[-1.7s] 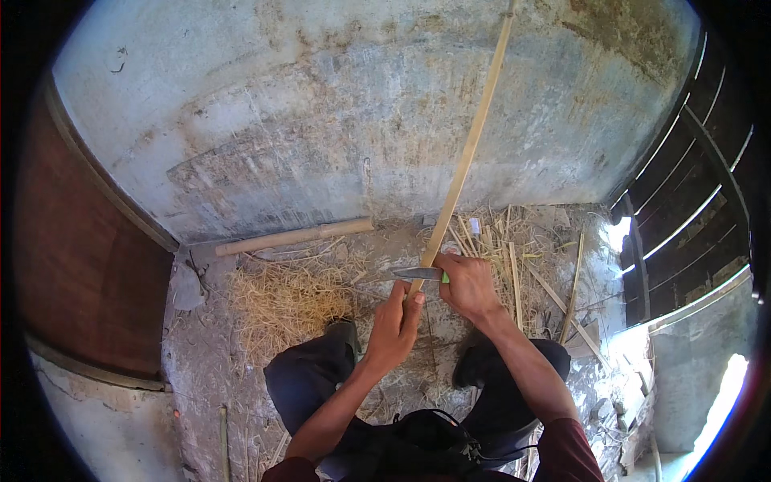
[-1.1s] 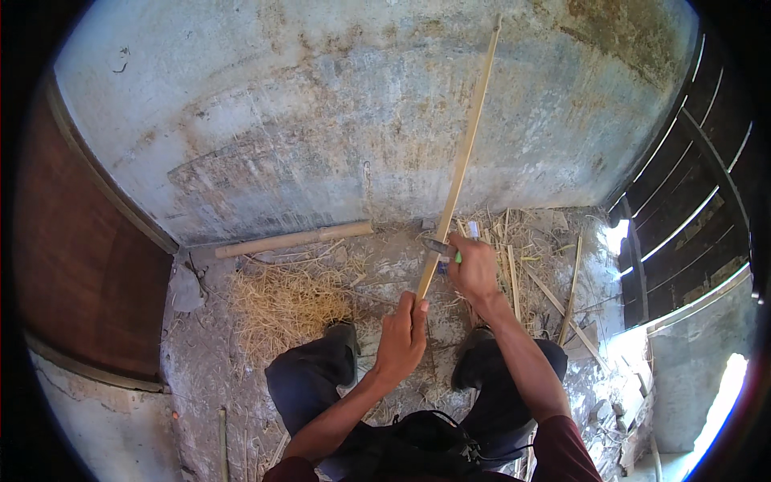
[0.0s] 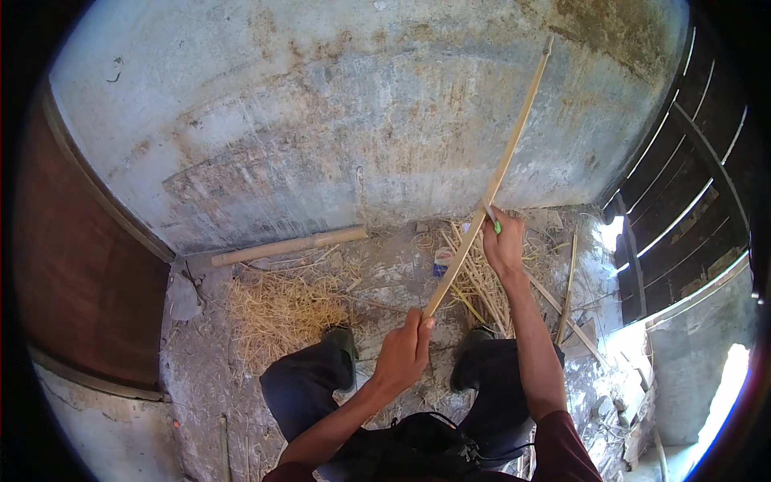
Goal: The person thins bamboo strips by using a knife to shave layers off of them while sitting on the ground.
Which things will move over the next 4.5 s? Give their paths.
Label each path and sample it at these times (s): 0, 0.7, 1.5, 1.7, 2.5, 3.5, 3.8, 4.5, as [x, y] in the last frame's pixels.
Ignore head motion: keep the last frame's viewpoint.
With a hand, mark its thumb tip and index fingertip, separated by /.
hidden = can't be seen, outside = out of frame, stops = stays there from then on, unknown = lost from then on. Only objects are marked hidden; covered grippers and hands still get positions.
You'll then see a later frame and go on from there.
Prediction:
long thin bamboo strip: [495, 186] [470, 173] [467, 166] [499, 183] [468, 157] [448, 170] [442, 172] [359, 211]
knife with green handle: [493, 219] [438, 268] [438, 262] [502, 207] [435, 268] [424, 259] [425, 276] [366, 327]
left hand: [430, 322]/[421, 326] [419, 310]/[409, 315] [420, 310]/[409, 313] [429, 329]/[417, 330] [415, 308]/[409, 318] [402, 297]/[403, 318] [410, 317]/[417, 339] [364, 367]/[367, 376]
right hand: [486, 220]/[482, 209] [445, 269]/[443, 264] [445, 258]/[442, 245] [489, 219]/[486, 205] [443, 270]/[434, 257] [425, 269]/[437, 261] [424, 282]/[436, 276] [373, 336]/[386, 330]

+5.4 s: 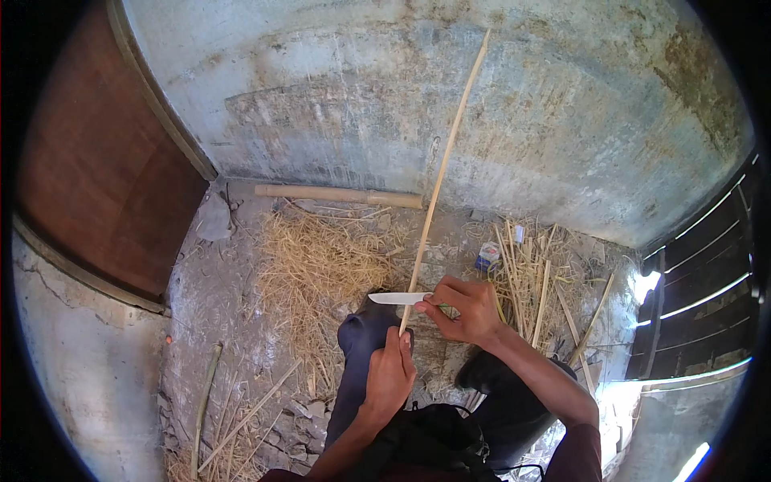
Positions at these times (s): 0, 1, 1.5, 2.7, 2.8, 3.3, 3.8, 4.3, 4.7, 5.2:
knife with green handle: [417, 299] [431, 278] [421, 298] [413, 298] [406, 318] [422, 288] [420, 285] [418, 292] [422, 294] [417, 286]
left hand: [409, 338]/[403, 343] [410, 336]/[403, 341] [411, 337]/[406, 340] [400, 331]/[398, 342] [400, 332]/[397, 343] [398, 330]/[400, 348] [401, 330]/[400, 346] [405, 337]/[401, 344] [399, 341]/[395, 342] [396, 348]/[390, 346]
right hand: [422, 306]/[436, 305] [430, 293]/[440, 295] [426, 307]/[436, 304] [416, 314]/[430, 314] [422, 309]/[431, 309] [426, 306]/[434, 305] [426, 293]/[438, 294] [424, 293]/[440, 294] [427, 301]/[442, 303] [420, 296]/[436, 296]

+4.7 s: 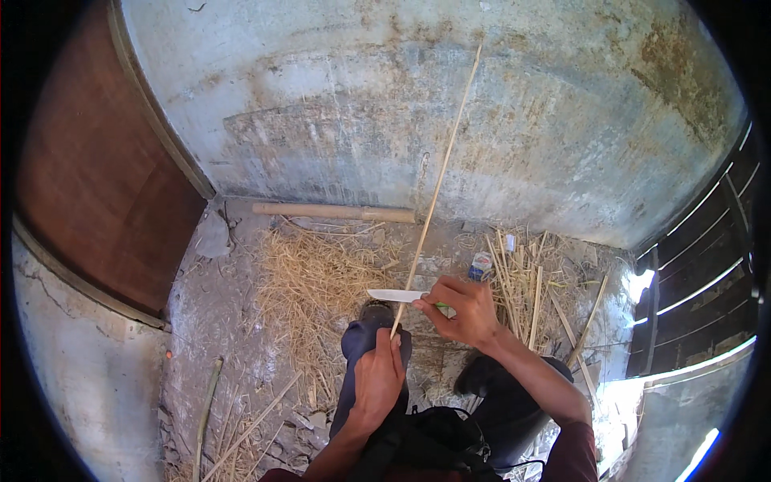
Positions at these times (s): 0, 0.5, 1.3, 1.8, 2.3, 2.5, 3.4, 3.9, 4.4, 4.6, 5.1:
long thin bamboo strip: [437, 188] [429, 200] [436, 201] [438, 195] [433, 194] [432, 190] [437, 188] [440, 193] [435, 192] [436, 188] [452, 192]
knife with green handle: [414, 296] [409, 290] [425, 281] [414, 297] [420, 264] [417, 259] [407, 277] [427, 253] [424, 243] [432, 205] [481, 169]
left hand: [395, 343]/[391, 344] [392, 350]/[387, 348] [396, 344]/[388, 349] [397, 337]/[390, 346] [395, 333]/[389, 344] [393, 332]/[386, 343] [396, 333]/[391, 344] [403, 335]/[396, 346] [399, 334]/[392, 346] [402, 332]/[395, 344] [408, 334]/[400, 346]
right hand: [420, 303]/[433, 304] [413, 299]/[428, 299] [431, 285]/[443, 285] [418, 300]/[431, 300] [421, 273]/[436, 274] [421, 268]/[432, 267] [425, 279]/[427, 273] [452, 255]/[452, 251] [449, 241]/[451, 243] [450, 210]/[453, 212] [485, 178]/[487, 181]

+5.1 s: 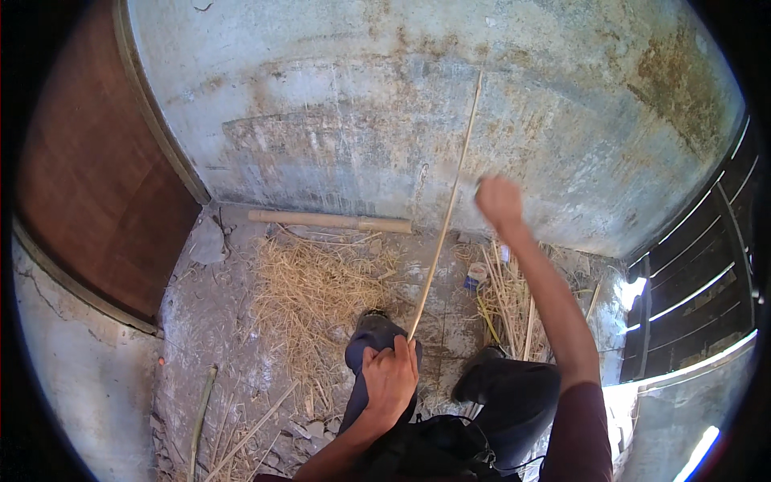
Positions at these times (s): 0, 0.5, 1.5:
long thin bamboo strip: [451, 205] [436, 202] [434, 209]
knife with green handle: [476, 182] [435, 239] [409, 308]
right hand: [480, 191]/[482, 194] [450, 247]/[452, 242] [419, 315]/[423, 313]

